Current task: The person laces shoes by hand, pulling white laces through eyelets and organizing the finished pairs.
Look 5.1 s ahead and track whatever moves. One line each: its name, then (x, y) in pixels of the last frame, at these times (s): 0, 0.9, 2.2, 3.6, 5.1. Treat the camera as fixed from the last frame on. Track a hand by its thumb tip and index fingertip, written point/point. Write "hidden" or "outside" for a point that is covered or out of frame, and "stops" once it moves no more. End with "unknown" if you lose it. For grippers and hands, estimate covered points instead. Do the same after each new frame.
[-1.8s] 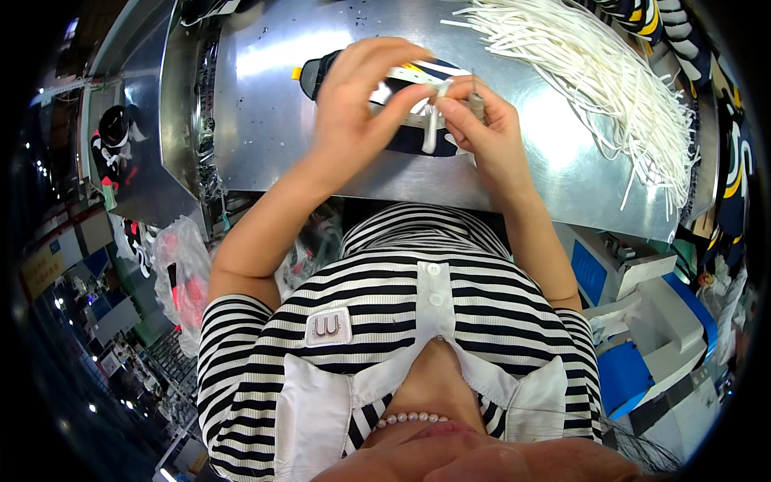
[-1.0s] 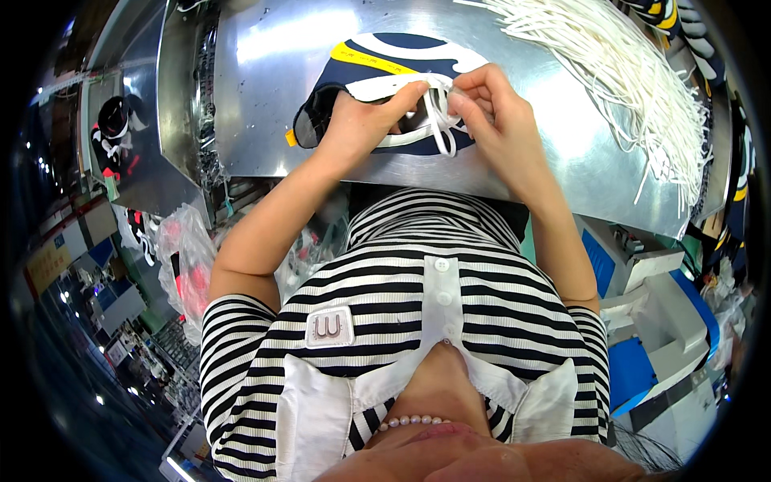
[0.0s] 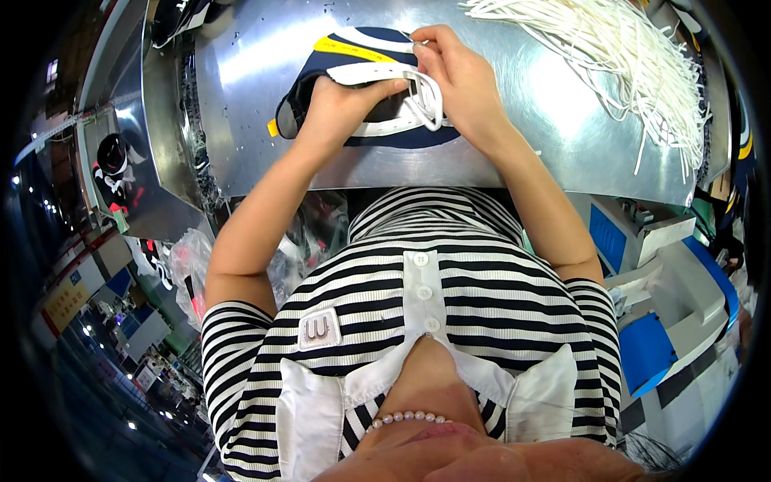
navy, white and yellow shoe upper: (379, 89) (380, 98) (375, 96) (383, 123) (388, 125)
white shoelace: (423, 99) (413, 89) (402, 92) (451, 161) (423, 127)
small lacing hook tool: hidden (422, 36) hidden (425, 134) (428, 82)
left hand: (403, 88)/(392, 68) (232, 131)/(236, 121) (393, 127)/(391, 112) (390, 165)/(395, 158) (397, 114)/(388, 88)
right hand: (418, 51)/(419, 43) (418, 47)/(426, 36) (406, 114)/(415, 103) (421, 146)/(413, 138) (402, 97)/(404, 84)

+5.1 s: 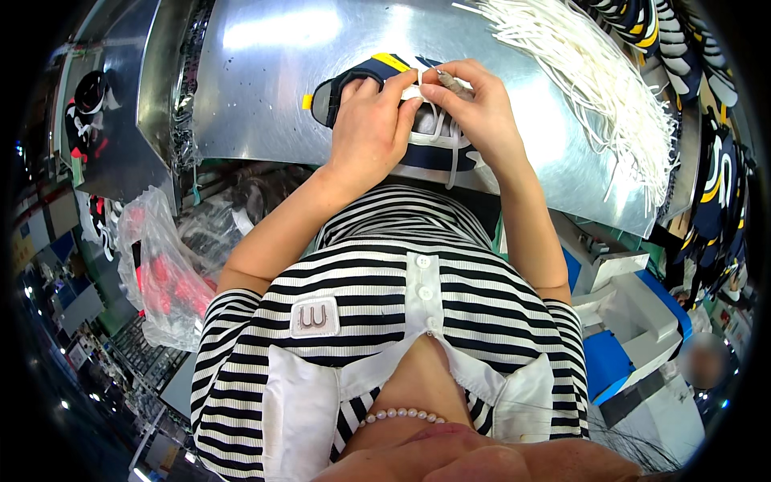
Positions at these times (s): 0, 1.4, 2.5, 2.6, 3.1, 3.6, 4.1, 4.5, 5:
navy, white and yellow shoe upper: (404, 111) (410, 115) (430, 98) (435, 92) (430, 69) (436, 35) (418, 71) stops
white shoelace: (436, 120) (445, 131) (457, 103) (462, 98) (455, 81) (470, 59) (458, 69) stops
small lacing hook tool: (451, 82) hidden (498, 82) (513, 81) (442, 176) (492, 99) (485, 84) (478, 79) (469, 109)
left hand: (417, 102)/(415, 77) (416, 114)/(413, 84) (421, 101)/(422, 69) (433, 120)/(429, 82) (438, 83)/(439, 68) (447, 80)/(458, 66) (425, 88)/(426, 75) (438, 93)/(424, 73) (437, 93)/(424, 76)
right hand: (425, 88)/(427, 78) (446, 114)/(455, 114) (488, 82)/(491, 74) (493, 79)/(498, 74) (438, 180)/(447, 172) (455, 99)/(450, 98) (460, 79)/(465, 65) (454, 71)/(465, 57) (461, 110)/(471, 107)

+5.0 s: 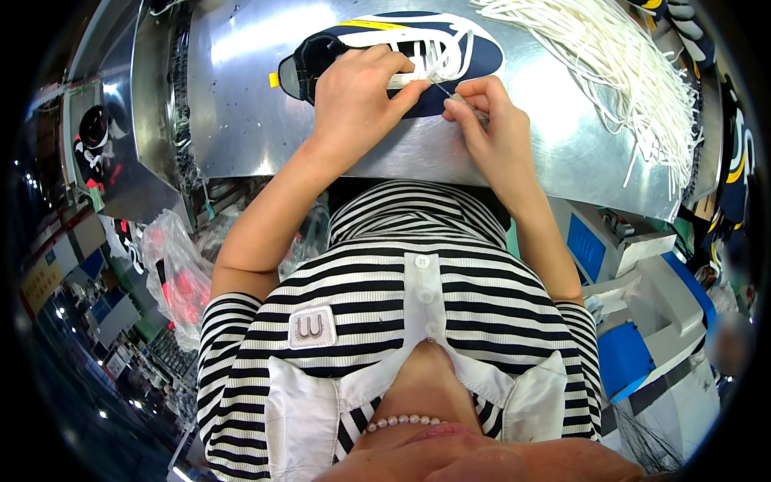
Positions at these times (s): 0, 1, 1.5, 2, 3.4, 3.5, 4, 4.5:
navy, white and yellow shoe upper: (392, 64) (386, 78) (403, 93) (400, 103) (378, 102) (375, 103) (380, 101) (379, 93)
white shoelace: (440, 55) (416, 116) (440, 117) (444, 110) (418, 105) (419, 108) (406, 119) (409, 92)
small lacing hook tool: (458, 100) hidden hidden hidden (444, 70) (445, 70) (452, 69) (458, 68)
left hand: (421, 87)/(404, 71) (397, 115)/(400, 106) (408, 133)/(409, 122) (410, 137)/(411, 125) (404, 93)/(381, 61) (403, 95)/(381, 61) (395, 95)/(397, 62) (394, 81)/(373, 37)
right hand: (448, 103)/(460, 97) (437, 103)/(423, 82) outside unknown

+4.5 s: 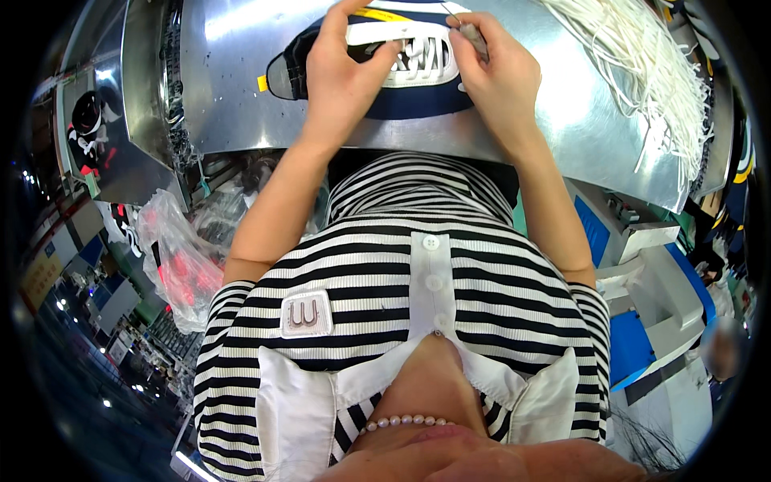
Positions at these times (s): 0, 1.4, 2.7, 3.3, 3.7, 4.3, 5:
navy, white and yellow shoe upper: (385, 58) (393, 46) (391, 35) (404, 46) (402, 74) (385, 72) outside
white shoelace: (419, 58) (427, 43) (416, 26) (426, 41) (437, 67) (421, 67) outside
small lacing hook tool: (471, 36) (462, 91) hidden hidden (483, 24) (478, 39) hidden
left hand: (402, 46)/(381, 0) (383, 82)/(378, 56) (411, 88)/(416, 60) (411, 96)/(421, 70) (405, 106)/(384, 91) (323, 134)/(315, 103) outside
right hand: (451, 38)/(454, 24) (428, 85)/(440, 82) (415, 66)/(422, 76) (431, 64)/(442, 54) (472, 26)/(478, 18) (464, 34)/(465, 27) outside

